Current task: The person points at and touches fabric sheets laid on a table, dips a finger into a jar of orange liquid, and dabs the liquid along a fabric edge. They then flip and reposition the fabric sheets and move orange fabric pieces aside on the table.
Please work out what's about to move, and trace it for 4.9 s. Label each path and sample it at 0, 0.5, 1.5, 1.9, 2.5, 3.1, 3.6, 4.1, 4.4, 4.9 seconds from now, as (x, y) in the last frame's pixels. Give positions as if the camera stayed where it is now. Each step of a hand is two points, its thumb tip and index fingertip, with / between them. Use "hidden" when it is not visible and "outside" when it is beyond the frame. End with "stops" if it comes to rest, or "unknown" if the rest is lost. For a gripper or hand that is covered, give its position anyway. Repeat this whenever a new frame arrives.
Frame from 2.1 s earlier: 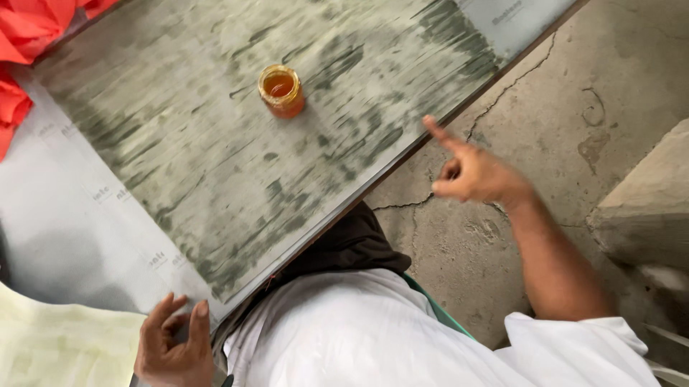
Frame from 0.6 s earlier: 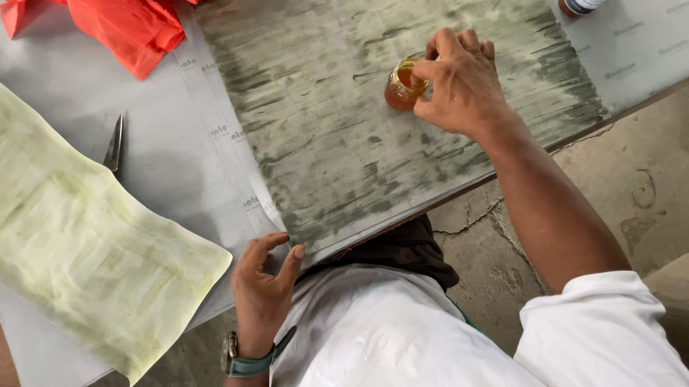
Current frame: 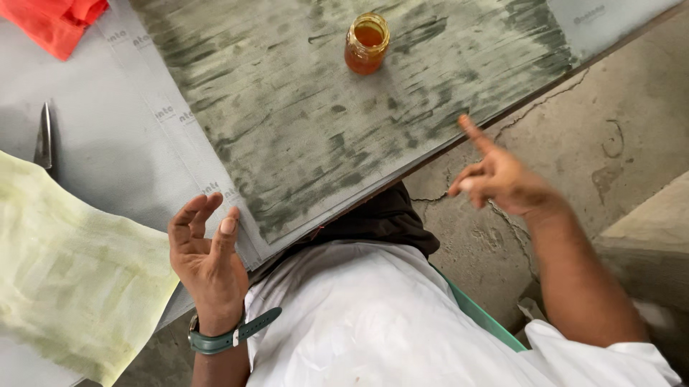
left hand: (230, 220)/(203, 202) (277, 209)/(241, 194) (256, 217)/(226, 203) (296, 233)/(282, 207) (273, 235)/(257, 202) (256, 222)/(251, 193) (246, 218)/(246, 191) (264, 224)/(243, 196) (258, 228)/(237, 206) (247, 237)/(225, 219)
right hand: (460, 191)/(463, 120) (411, 232)/(409, 152) (403, 51)/(373, 32) (456, 111)/(440, 65) (379, 262)/(350, 183) (326, 282)/(276, 222) (335, 256)/(286, 217) (407, 212)/(369, 167) (462, 183)/(444, 131) (542, 127)/(546, 79)

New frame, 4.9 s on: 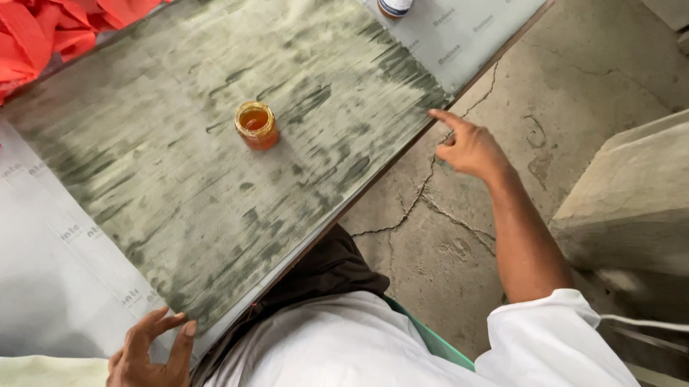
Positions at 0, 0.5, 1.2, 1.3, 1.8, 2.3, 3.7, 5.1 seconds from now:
large dark green fabric sheet with black backing: (231, 134) (231, 134) (231, 134) (231, 134) (231, 134) (231, 134) (162, 207) (227, 191)
small glass jar of orange liquid: (256, 126) (256, 126) (256, 126) (256, 126) (256, 126) (256, 126) (367, 53) (358, 50)
left hand: (191, 327)/(164, 315) (194, 326)/(166, 312) (198, 318)/(178, 304) (199, 317)/(181, 305) (163, 306)/(152, 304) (188, 260)/(140, 251) outside outside
right hand: (445, 151)/(436, 110) (463, 125)/(443, 84) (413, 149)/(372, 127) (418, 139)/(378, 124) (327, 142)/(322, 59) (259, 147)/(248, 48) (351, 67)/outside (456, 75)/(451, 56)

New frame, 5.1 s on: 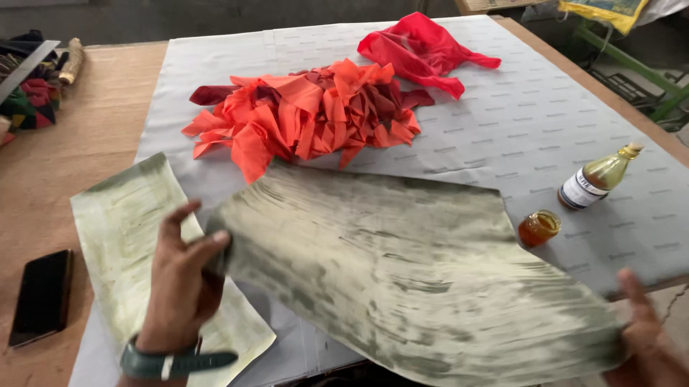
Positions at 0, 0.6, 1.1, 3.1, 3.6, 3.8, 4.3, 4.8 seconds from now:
large dark green fabric sheet with black backing: (404, 274) (386, 104) (308, 11) hidden hidden (373, 34) (353, 95) (342, 144)
left hand: (218, 240)/(198, 207) outside outside unknown
right hand: (634, 285)/(631, 268) (631, 55)/(601, 49) (609, 5)/(567, 7) unknown

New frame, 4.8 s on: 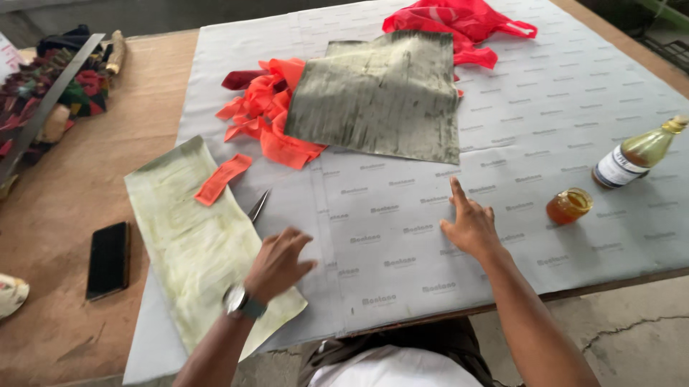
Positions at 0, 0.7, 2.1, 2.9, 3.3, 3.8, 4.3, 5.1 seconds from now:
long pale green fabric strip: (199, 247) (226, 245) (375, 222) (377, 224) (377, 223) (385, 223) (377, 226) (392, 245)
small orange fabric strip: (223, 180) (223, 180) (223, 180) (310, 182) (320, 174) (332, 163) (325, 149) (312, 126)
left hand: (312, 262)/(308, 237) (313, 265)/(302, 253) unknown
right hand: (442, 221)/(457, 173) (330, 293)/(360, 229) (503, 209)/(548, 173) (514, 269)/(557, 233) (512, 269)/(552, 234) (512, 264)/(552, 231) (515, 266)/(556, 239) (556, 276)/(605, 253)

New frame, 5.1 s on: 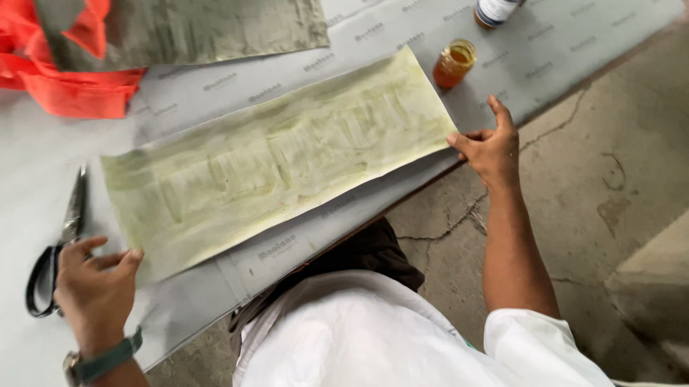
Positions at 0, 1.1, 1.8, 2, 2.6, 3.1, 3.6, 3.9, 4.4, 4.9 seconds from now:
long pale green fabric strip: (280, 163) (276, 181) (267, 201) (265, 205) (331, 164) (369, 152) (369, 150) (366, 151) stops
small glass jar of orange liquid: (454, 65) (423, 23) (268, 65) (269, 71) stops
left hand: (137, 254)/(101, 245) (154, 305)/(133, 298) (132, 328)/(133, 322) (122, 330)/(133, 318) (223, 288)/(210, 268) (260, 271)/(243, 245) (265, 272)/(245, 242) (266, 269)/(246, 240) (262, 269)/(222, 227) (256, 256)/(225, 226)
right hand: (450, 137)/(490, 98) (405, 41)/outside (270, 95)/(269, 2) (340, 98)/(364, 11) (501, 106)/(522, 69) (535, 109)/(559, 81) (528, 103)/(567, 67) (538, 94)/(583, 57) (579, 84)/(605, 56) (334, 69)/(299, 49)

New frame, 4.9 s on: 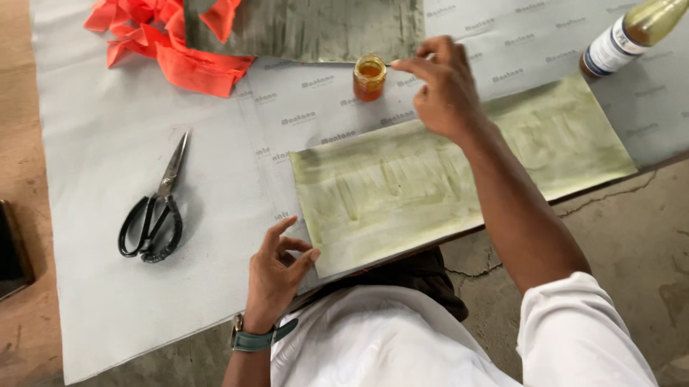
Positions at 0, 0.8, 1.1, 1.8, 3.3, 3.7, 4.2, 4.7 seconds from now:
long pale green fabric strip: (452, 174) (452, 174) (452, 174) (425, 180) (460, 176) stops
left hand: (316, 252)/(293, 217) (326, 249)/(301, 195) (321, 237)/(298, 195) (293, 238)/(264, 209) (286, 238)/(276, 231) (282, 240)/(272, 231) (286, 237)/(275, 227) (295, 228)/(284, 219)
right hand: (428, 91)/(401, 67) (425, 92)/(385, 74) (431, 100)/(401, 85) (609, 178)/(656, 161) (644, 197)/(676, 166) (604, 227)/(608, 186) (582, 239)/(595, 186) (491, 282)/(492, 212)

